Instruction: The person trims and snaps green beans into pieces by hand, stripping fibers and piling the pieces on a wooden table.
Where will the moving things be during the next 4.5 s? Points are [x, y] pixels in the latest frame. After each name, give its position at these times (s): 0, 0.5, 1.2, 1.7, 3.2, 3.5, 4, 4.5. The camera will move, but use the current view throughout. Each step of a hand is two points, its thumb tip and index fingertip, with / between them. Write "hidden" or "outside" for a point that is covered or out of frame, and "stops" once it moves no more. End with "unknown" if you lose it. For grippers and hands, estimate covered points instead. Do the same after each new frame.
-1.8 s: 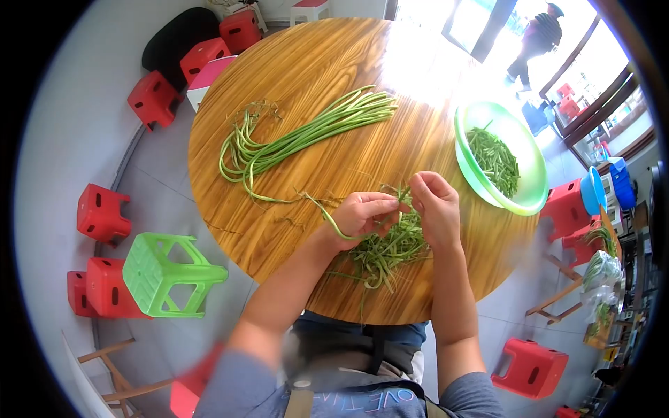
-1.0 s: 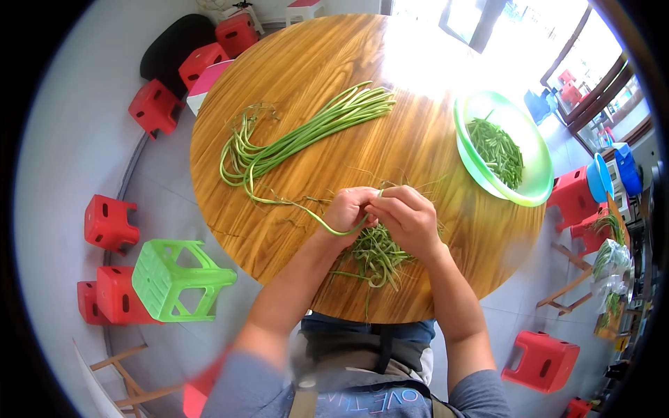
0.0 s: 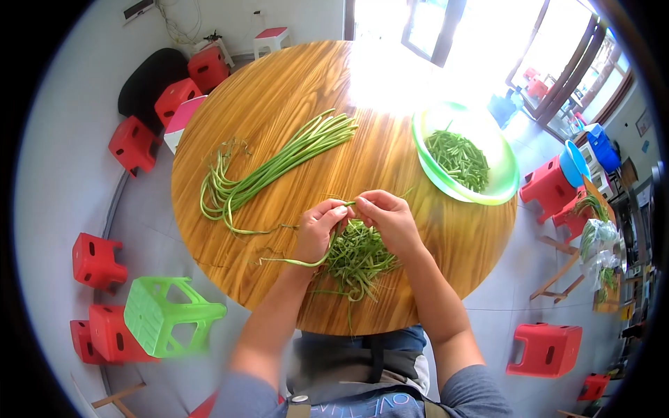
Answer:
long green bean stalk: [324, 254] [327, 256] [332, 249] [356, 215] [321, 248] [338, 243] [349, 255] [327, 231]
left hand: [342, 208]/[350, 211] [354, 213]/[362, 221] [353, 205]/[362, 214] [362, 215]/[366, 215] [336, 198]/[352, 207] [355, 208]/[367, 218] [365, 224]/[363, 224] [330, 198]/[339, 202]
right hand: [362, 200]/[357, 201] [391, 182]/[386, 181] [363, 202]/[361, 198] [373, 194]/[373, 199] [365, 196]/[363, 190] [369, 194]/[363, 193] [368, 197]/[368, 196] [349, 209]/[348, 204]

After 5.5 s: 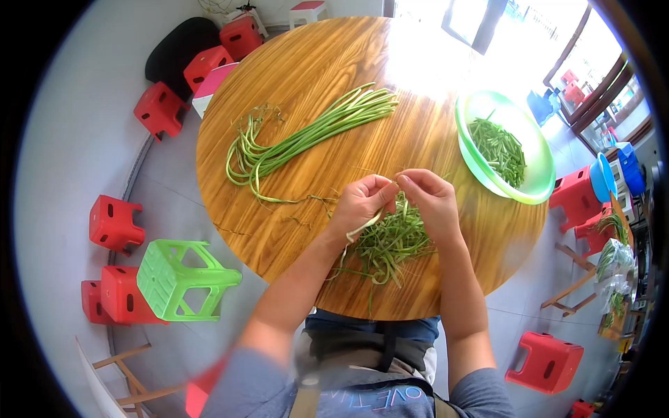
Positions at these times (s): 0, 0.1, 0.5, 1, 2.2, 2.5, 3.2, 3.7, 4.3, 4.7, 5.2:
long green bean stalk: [374, 218] [380, 212] [389, 208] [366, 184] [404, 196] [406, 196] [390, 178] [408, 181] [442, 171] hidden hidden
left hand: [393, 185]/[399, 187] [398, 191]/[405, 195] [390, 186]/[396, 187] [360, 164]/[369, 165] [398, 205]/[401, 201] [403, 207]/[405, 203] [386, 188]/[389, 184] [390, 195]/[392, 196] [403, 210]/[399, 209] [394, 192]/[393, 186] [347, 137]/[346, 136]
right hand: [406, 178]/[402, 176] [407, 176]/[406, 173] [399, 184]/[404, 179] [387, 212]/[385, 205] [416, 169]/[410, 175] [416, 167]/[405, 179] [404, 181]/[406, 167] [448, 160]/[438, 161] [460, 159]/[452, 157] [439, 160]/[428, 162] [422, 167]/[423, 164]

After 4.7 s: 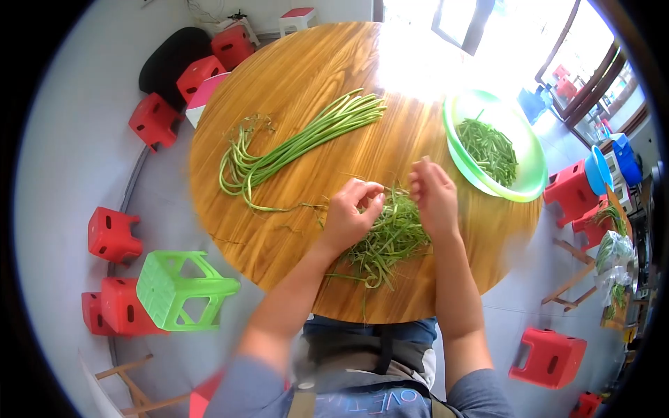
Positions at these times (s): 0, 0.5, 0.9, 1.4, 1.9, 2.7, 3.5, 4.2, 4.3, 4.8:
long green bean stalk: hidden hidden [310, 127] [322, 86] [355, 205] [335, 237] [329, 241] [345, 229] [344, 229] [361, 226]
left hand: [381, 197]/[381, 191] [333, 145]/[333, 144] [316, 129]/[312, 128] [327, 84]/[322, 89] [367, 203]/[362, 199] [401, 188]/[407, 199] [382, 181]/[388, 193] [393, 184]/[405, 185] stops
right hand: [425, 163]/[415, 166] [409, 170]/[410, 168] [408, 173]/[409, 172] [412, 168]/[410, 167] [435, 160]/[428, 151] [420, 165]/[412, 162] [388, 190]/[389, 179] [467, 155]/[461, 147] [428, 164]/[423, 162] [404, 176]/[409, 174]

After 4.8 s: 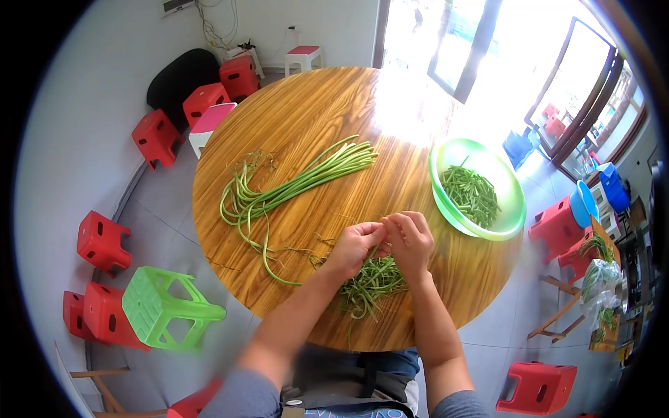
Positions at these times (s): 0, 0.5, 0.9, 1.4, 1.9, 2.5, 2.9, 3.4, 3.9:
long green bean stalk: [350, 261] [340, 231] [358, 230] [364, 235] [366, 240] [370, 242] [366, 238] [366, 232] [366, 249]
left hand: [382, 225]/[390, 231] [349, 200]/[360, 199] [369, 214]/[377, 215] [381, 224]/[387, 231] [386, 232]/[392, 238] [384, 228]/[382, 245] [377, 224]/[379, 240] [375, 215]/[381, 229] [379, 225]/[386, 237]
right hand: [390, 219]/[395, 217] [372, 254]/[370, 254] [380, 237]/[383, 239] [391, 216]/[389, 207] [399, 213]/[397, 210] [394, 217]/[396, 216] [381, 226]/[385, 220] [404, 211]/[396, 210] [390, 219]/[393, 216]

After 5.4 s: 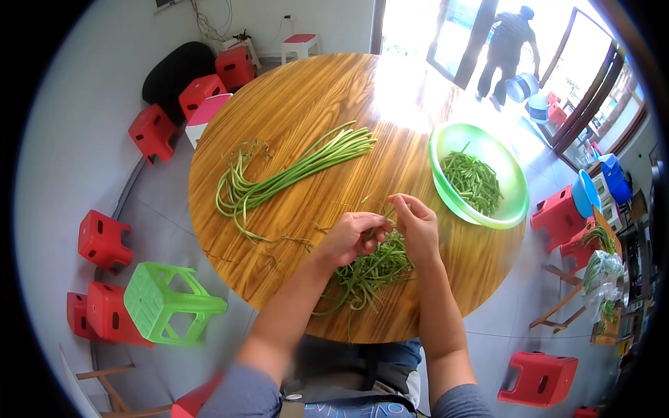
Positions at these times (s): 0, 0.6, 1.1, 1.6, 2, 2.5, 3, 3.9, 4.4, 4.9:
long green bean stalk: [373, 231] [356, 221] [372, 227] [364, 226] [335, 209] [372, 223] [367, 233] [360, 217] [372, 219] [372, 233]
left hand: [380, 216]/[384, 227] [362, 199]/[372, 210] [378, 212]/[386, 220] [362, 200]/[375, 206] [328, 180]/[340, 181] [375, 210]/[388, 216] [378, 218]/[381, 229] [365, 203]/[379, 205] [377, 212]/[387, 213] [381, 218]/[389, 224]
right hand: [398, 200]/[391, 199] [387, 207]/[389, 203] [395, 199]/[390, 200] [375, 217]/[380, 213] [370, 265]/[368, 260] [398, 200]/[391, 196] [383, 212]/[384, 205] [385, 219]/[384, 228] [449, 162]/[468, 147] [390, 209]/[394, 202]

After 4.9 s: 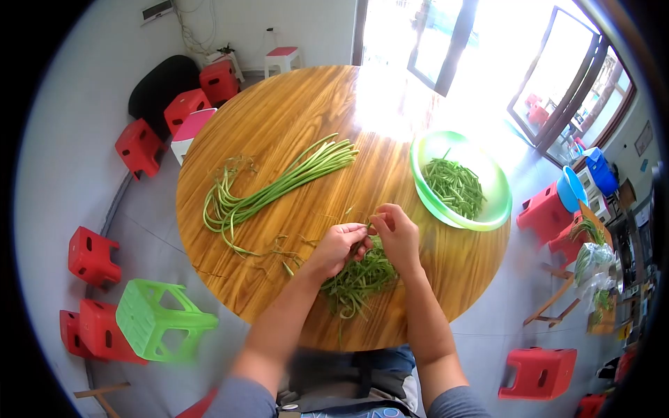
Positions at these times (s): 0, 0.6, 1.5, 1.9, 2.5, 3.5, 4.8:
long green bean stalk: [358, 242] [345, 226] [324, 216] [341, 221] [364, 236] [352, 243] [322, 210]
left hand: [365, 228]/[374, 233] [340, 209]/[349, 203] [317, 196]/[328, 197] [344, 208]/[353, 203] [370, 230]/[381, 235] [361, 222]/[368, 232] [313, 195]/[324, 192]
right hand: [374, 218]/[377, 211] [366, 227]/[367, 220] [350, 288]/[342, 282] [357, 250]/[355, 245] [388, 208]/[376, 212] [373, 222]/[375, 217] [372, 269]/[370, 264]

